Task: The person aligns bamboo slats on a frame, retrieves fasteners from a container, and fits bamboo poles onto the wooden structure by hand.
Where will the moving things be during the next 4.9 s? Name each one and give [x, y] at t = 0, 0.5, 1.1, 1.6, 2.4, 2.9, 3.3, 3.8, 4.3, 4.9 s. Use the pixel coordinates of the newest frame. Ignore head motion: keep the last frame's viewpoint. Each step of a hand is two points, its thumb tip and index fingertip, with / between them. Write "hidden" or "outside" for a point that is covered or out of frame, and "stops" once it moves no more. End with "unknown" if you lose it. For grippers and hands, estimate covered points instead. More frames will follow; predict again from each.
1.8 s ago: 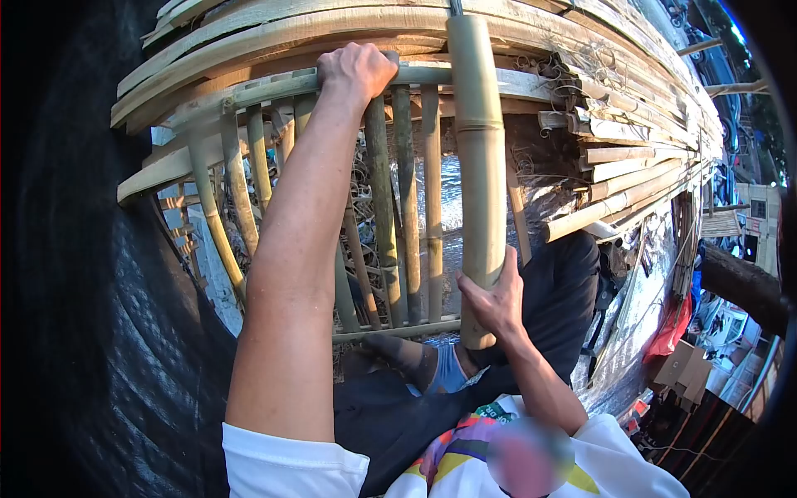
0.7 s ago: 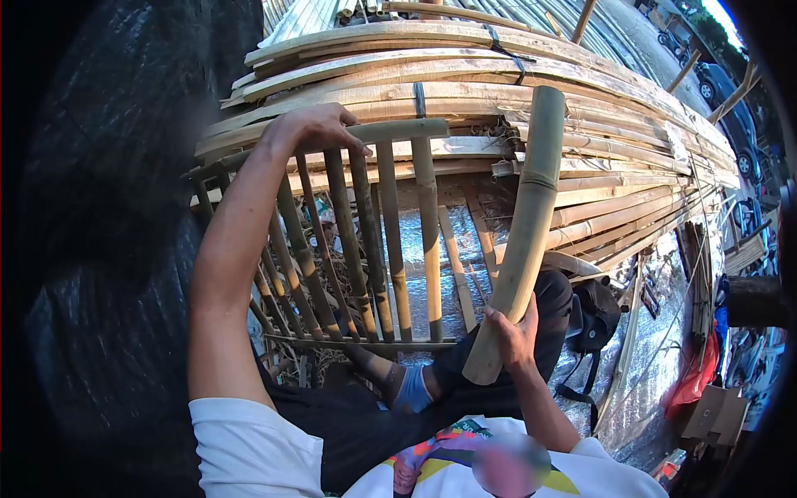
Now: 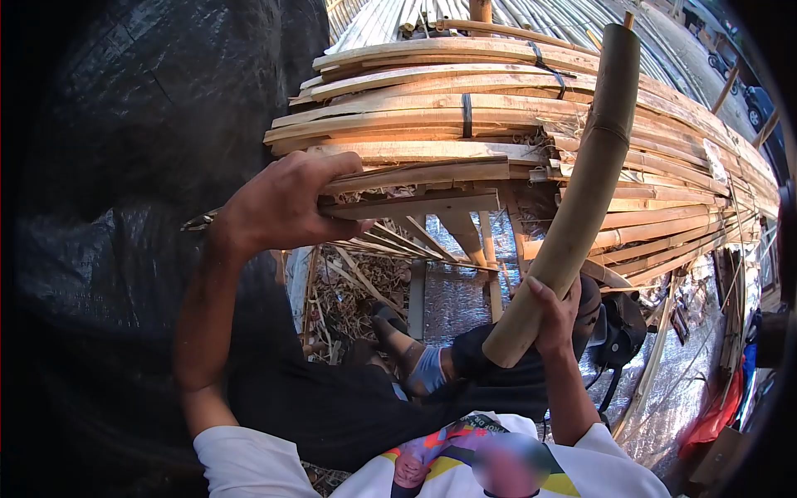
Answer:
slatted bamboo frame: [367, 224] [351, 226] [365, 255] [376, 199] [387, 175] [373, 182] [334, 110] [396, 30] [418, 95] outside
thick short bamboo pole: [585, 199] [576, 201] [557, 187] [562, 185] [610, 239] [594, 223] [609, 222] [626, 245] [604, 255] [604, 250]
left hand: [358, 229]/[357, 184] [369, 250]/[356, 200] [353, 299]/[358, 242] [377, 217]/[385, 160] [401, 148]/[389, 86] [382, 160]/[367, 131] [262, 35]/[254, 4] [419, 22]/[417, 18] [467, 144]/[470, 142] outside
right hand: [530, 282]/[545, 259] [522, 292]/[534, 264] [514, 296]/[530, 261] [542, 256]/[559, 236] [594, 286]/[623, 270] [584, 287]/[603, 259] [591, 287]/[608, 261] [601, 293]/[618, 277] [585, 311]/[598, 294] [583, 299]/[595, 284]

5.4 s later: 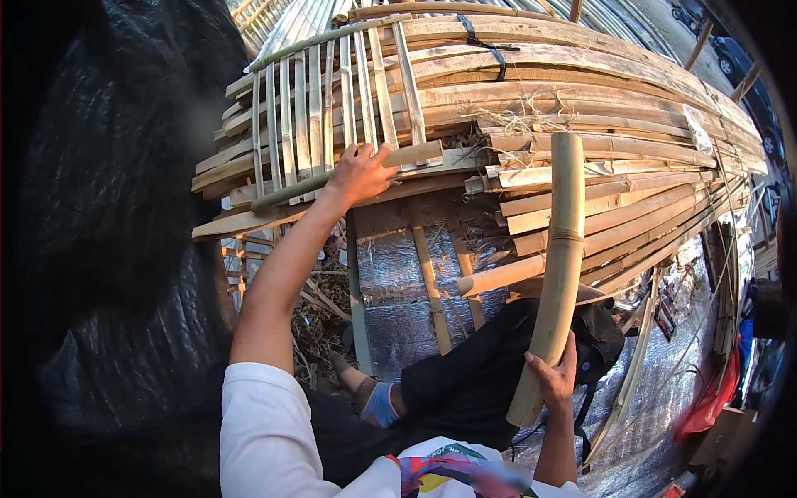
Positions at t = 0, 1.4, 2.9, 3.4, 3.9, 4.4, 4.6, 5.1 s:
slatted bamboo frame: [329, 106] [320, 113] [329, 111] [306, 115] [243, 123] [298, 112] [297, 149] [314, 145]
thick short bamboo pole: [562, 279] [490, 298] [486, 302] [486, 309] [483, 318] [487, 323] [487, 322] [483, 306]
left hand: [391, 178]/[391, 170] [388, 184]/[399, 156] [378, 173]/[420, 156] [351, 163]/[400, 140] [282, 137]/[333, 85] [289, 146]/[336, 87] [332, 203]/[373, 163] [380, 215]/[414, 193]
right hand: [530, 356]/[553, 325] [466, 375]/[496, 343] [478, 374]/[496, 337] [475, 374]/[491, 341] [473, 377]/[489, 345] [479, 379]/[487, 349] [482, 379]/[490, 346] [470, 373]/[489, 338]

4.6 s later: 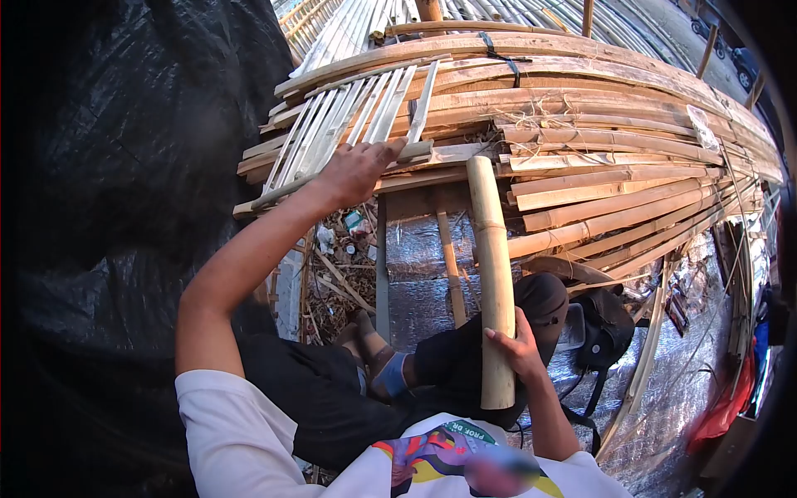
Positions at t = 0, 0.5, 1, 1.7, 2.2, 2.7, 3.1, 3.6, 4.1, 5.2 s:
slatted bamboo frame: [346, 122] [361, 135] [365, 137] [362, 134] [357, 136] [347, 109] [356, 115] stops
left hand: [369, 167]/[404, 136] [408, 192]/[437, 171] [399, 208]/[425, 181] [398, 192]/[414, 178] [376, 201]/[393, 188] [367, 160]/[379, 149] [393, 166]/[408, 152] [404, 168]/[414, 146] [403, 172]/[410, 146] [401, 165]/[414, 158]
right hand: [489, 332]/[499, 308] [478, 325]/[498, 301] [475, 322]/[498, 296] [477, 329]/[498, 301] [475, 336]/[497, 307] [477, 344]/[501, 314] [478, 340]/[502, 309] [477, 330]/[499, 301] [479, 328]/[500, 300] [476, 335]/[495, 307]

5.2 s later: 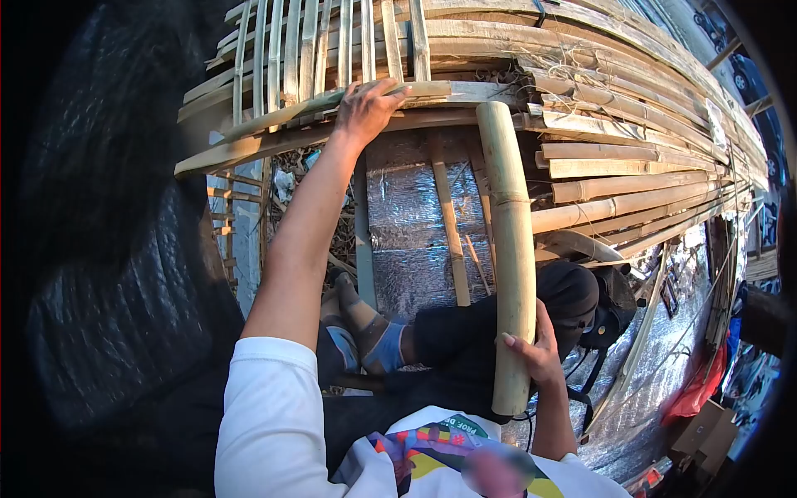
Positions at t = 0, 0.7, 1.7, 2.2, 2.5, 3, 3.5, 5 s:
thick short bamboo pole: [516, 256] [467, 242] [621, 383] [615, 360] stops
left hand: [392, 100]/[412, 93] [389, 111]/[407, 91] [356, 98]/[376, 77] [327, 260]/[340, 239] [324, 276]/[341, 254] [324, 269]/[339, 249] unknown
right hand: [505, 339]/[519, 297] [454, 324]/[456, 284] [591, 404]/[619, 407] [581, 324]/[587, 316] [573, 309]/[575, 299] [578, 310]/[582, 297] [575, 311]/[580, 294] [460, 104]/[469, 86]

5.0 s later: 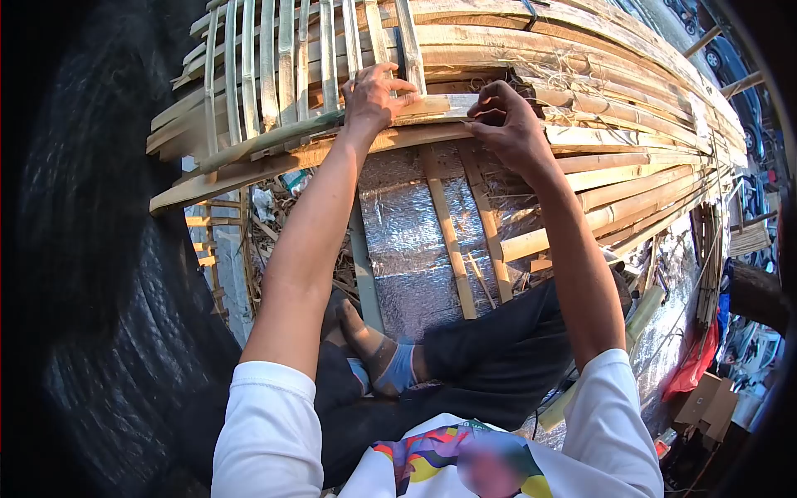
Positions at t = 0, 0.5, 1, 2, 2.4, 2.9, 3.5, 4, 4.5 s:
thick short bamboo pole: [623, 342] [623, 342] [623, 342] [623, 342] [623, 342] [609, 357] [676, 253] [461, 169] [457, 124]
left hand: [417, 101]/[410, 86] [417, 94]/[408, 82] [410, 103]/[414, 92] [422, 101]/[415, 95] [424, 103]/[416, 98] [424, 100]/[419, 92] [424, 103]/[415, 98] stops
right hand: [468, 127]/[477, 106] [433, 93]/[439, 64] [424, 93]/[420, 56] [421, 95]/[437, 63] [589, 160]/[602, 142] [583, 366]/[612, 375] [588, 336]/[611, 312] [472, 250]/[437, 226] [422, 191]/[452, 169]

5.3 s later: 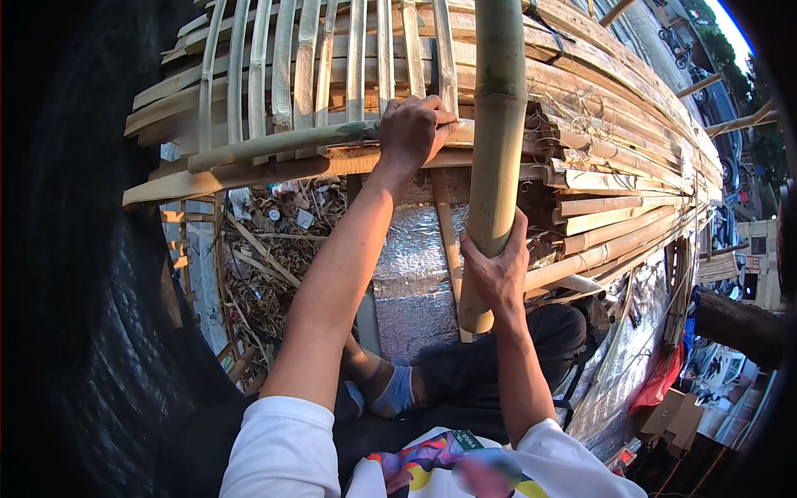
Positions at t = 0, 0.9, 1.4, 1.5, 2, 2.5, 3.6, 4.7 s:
thick short bamboo pole: [496, 159] [512, 183] [522, 194] [525, 189] [510, 202] [508, 230] [512, 228] [537, 189]
right hand: [464, 235]/[505, 204] [502, 263]/[500, 216] [510, 265]/[495, 228] [505, 271]/[493, 229] [481, 293]/[481, 240] [479, 286]/[483, 246] [477, 303]/[490, 265] [486, 261]/[523, 211]

